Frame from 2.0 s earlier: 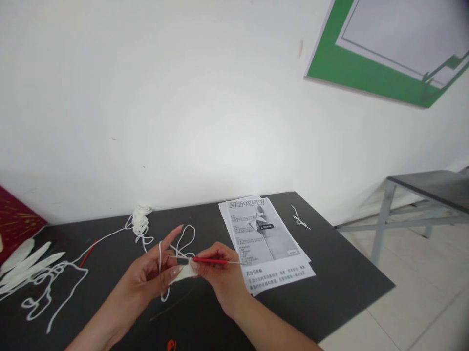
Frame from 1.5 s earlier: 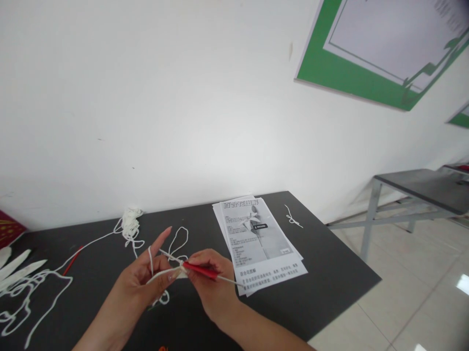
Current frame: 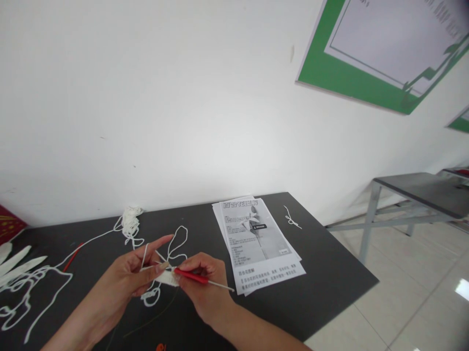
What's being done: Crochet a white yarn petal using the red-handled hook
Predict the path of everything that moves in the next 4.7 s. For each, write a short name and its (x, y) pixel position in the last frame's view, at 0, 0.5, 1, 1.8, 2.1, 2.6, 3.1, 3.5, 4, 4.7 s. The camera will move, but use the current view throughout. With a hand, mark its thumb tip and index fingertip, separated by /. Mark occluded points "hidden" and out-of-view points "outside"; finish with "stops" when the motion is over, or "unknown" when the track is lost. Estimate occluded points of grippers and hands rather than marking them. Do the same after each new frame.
red-handled crochet hook: (191, 276) (199, 268) (199, 268) (201, 255) (203, 251) (203, 250) (203, 249) (185, 298) (203, 252) (206, 252)
white crocheted yarn petal: (166, 276) (166, 268) (169, 263) (165, 268) (162, 270) (163, 272) (163, 272) (160, 269) (161, 280) (162, 284)
left hand: (169, 260)/(172, 237) (169, 264)/(174, 236) (183, 261)/(172, 235) (176, 258)/(163, 231) (175, 260)/(161, 227) (177, 268)/(163, 228) (177, 268)/(156, 228) (174, 265)/(159, 230) (172, 277)/(169, 236) (174, 283)/(166, 234)
right hand: (171, 280)/(180, 273) (179, 270)/(188, 265) (186, 264)/(188, 264) (191, 252)/(191, 255) (196, 248)/(193, 252) (199, 243)/(194, 250) (199, 244)/(194, 249) (184, 291)/(168, 278) (201, 247)/(196, 254) (203, 248)/(198, 256)

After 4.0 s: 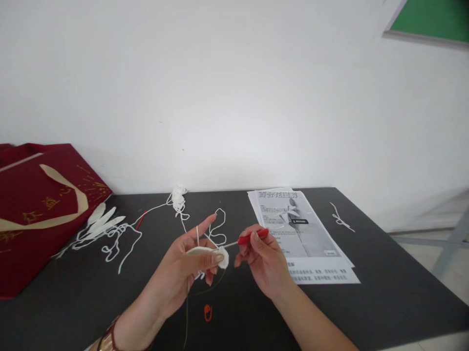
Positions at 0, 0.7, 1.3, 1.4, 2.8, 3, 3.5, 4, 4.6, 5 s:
red-handled crochet hook: (253, 236) (255, 237) (259, 235) (260, 235) (250, 279) (249, 270) (242, 281) (267, 256) (270, 242) (253, 235)
white crocheted yarn petal: (213, 253) (214, 258) (214, 262) (214, 262) (211, 248) (211, 247) (209, 245) (214, 249) (216, 260) (215, 249)
left hand: (225, 253)/(215, 216) (228, 260)/(214, 213) (226, 264)/(216, 219) (226, 264)/(218, 219) (223, 243)/(198, 208) (225, 246)/(201, 208) (222, 240)/(193, 202) (229, 248)/(208, 205) (231, 266)/(221, 216) (229, 246)/(212, 209)
right hand: (251, 231)/(245, 237) (253, 232)/(246, 239) (256, 230)/(253, 237) (257, 230)/(254, 238) (235, 267)/(224, 259) (236, 265)/(226, 259) (232, 275)/(223, 263) (255, 256)/(248, 254) (262, 238)/(257, 246) (249, 228)/(244, 235)

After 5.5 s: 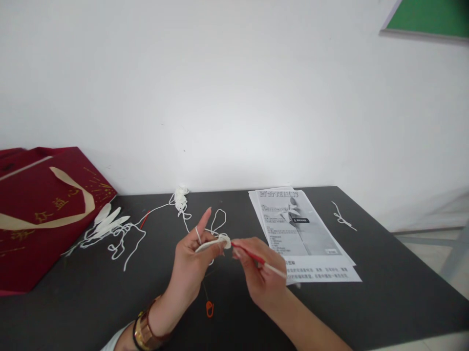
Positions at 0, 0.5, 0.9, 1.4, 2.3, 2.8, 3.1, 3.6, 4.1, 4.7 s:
red-handled crochet hook: (250, 254) (255, 246) (263, 244) (265, 249) (250, 250) (254, 248) (263, 245) (263, 250) (257, 239) (247, 236)
white crocheted yarn petal: (216, 242) (211, 249) (209, 255) (207, 270) (218, 244) (213, 253) (210, 255) (205, 269) (209, 270) (222, 252)
left hand: (225, 240)/(212, 211) (217, 252)/(222, 215) (212, 261)/(222, 218) (208, 280)/(229, 236) (229, 243)/(220, 215) (215, 258)/(224, 226) (213, 263)/(220, 230) (206, 278)/(223, 242) (215, 280)/(227, 248) (231, 255)/(230, 224)
right hand: (240, 251)/(233, 243) (247, 247)/(243, 243) (255, 245)/(250, 244) (260, 252)/(255, 250) (241, 251)/(234, 242) (247, 248)/(242, 245) (257, 246)/(252, 244) (260, 252)/(254, 250) (254, 233)/(249, 241) (244, 228)/(237, 237)

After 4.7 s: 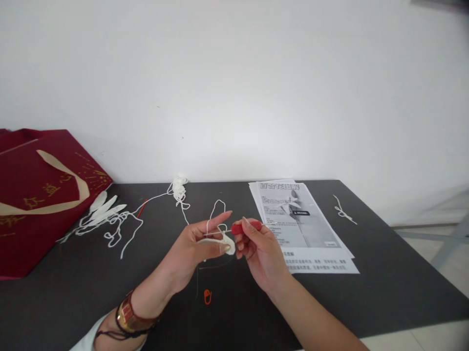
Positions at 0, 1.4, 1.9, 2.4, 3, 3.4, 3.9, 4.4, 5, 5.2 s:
red-handled crochet hook: (247, 227) (253, 227) (240, 258) (248, 232) (263, 235) (268, 243) (242, 275) (245, 265) (241, 264) (239, 268)
white crocheted yarn petal: (221, 243) (216, 242) (213, 238) (215, 250) (214, 261) (213, 259) (210, 240) (212, 235) stops
left hand: (230, 245)/(230, 215) (228, 241)/(224, 211) (226, 238)/(217, 203) (224, 252)/(225, 213) (226, 267)/(222, 266) (226, 264)/(220, 268) (221, 239)/(219, 217) (223, 233)/(213, 203) (221, 232)/(209, 195) (220, 235)/(209, 195)
right hand: (244, 219)/(237, 228) (246, 223)/(239, 229) (232, 254)/(223, 238) (247, 226)/(242, 231) (260, 230)/(254, 238) (258, 245)/(251, 247) (235, 271)/(224, 263) (244, 267)/(226, 255) (234, 269)/(225, 259) (228, 266)/(223, 262)

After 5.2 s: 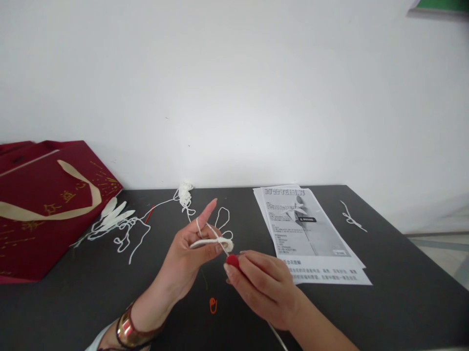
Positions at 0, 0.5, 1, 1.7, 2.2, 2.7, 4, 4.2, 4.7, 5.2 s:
red-handled crochet hook: (244, 277) (244, 276) (248, 274) (240, 275) (258, 266) (271, 239) (249, 268) (251, 264) (264, 243) (269, 253)
white crocheted yarn petal: (215, 242) (213, 241) (214, 241) (213, 237) (212, 238) (217, 256) (217, 237) (216, 237) (209, 245) (206, 261)
left hand: (225, 242)/(214, 203) (224, 241)/(209, 200) (225, 240)/(207, 197) (224, 236)/(206, 197) (226, 237)/(216, 201) (228, 265)/(223, 263) (229, 236)/(217, 207) (225, 238)/(222, 208) (214, 254)/(226, 216) (205, 271)/(231, 234)
right hand: (233, 274)/(228, 270) (233, 273)/(227, 268) (243, 279)/(230, 268) (233, 275)/(224, 264) (250, 264)/(238, 256) (266, 234)/(258, 240) (240, 262)/(231, 245) (243, 266)/(233, 253) (257, 243)/(251, 240) (262, 255)/(255, 252)

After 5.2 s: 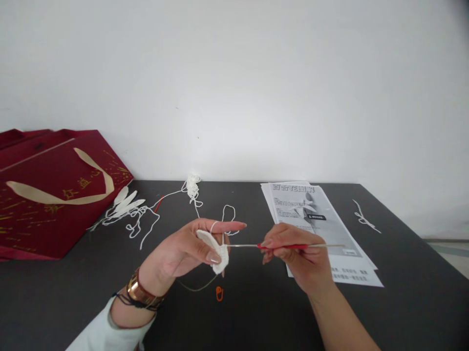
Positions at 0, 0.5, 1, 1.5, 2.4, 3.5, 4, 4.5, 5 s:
red-handled crochet hook: (283, 247) (269, 226) (270, 226) (258, 259) (284, 237) (269, 227) (256, 258) (266, 239) (265, 234)
white crocheted yarn petal: (216, 251) (223, 242) (229, 234) (227, 232) (217, 243) (230, 238) (226, 233) (227, 244) (228, 250)
left hand: (216, 260)/(242, 226) (235, 248)/(244, 220) (239, 235)/(240, 205) (241, 234)/(231, 199) (221, 255)/(239, 209) (242, 241)/(236, 200) (242, 238)/(231, 202) (233, 251)/(236, 202) (238, 260)/(239, 205)
right hand: (275, 248)/(268, 244) (265, 220)/(260, 224) (266, 220)/(258, 221) (253, 255)/(244, 243) (279, 237)/(272, 236) (264, 221)/(256, 223) (250, 256)/(240, 244) (258, 240)/(252, 235) (266, 228)/(257, 231)

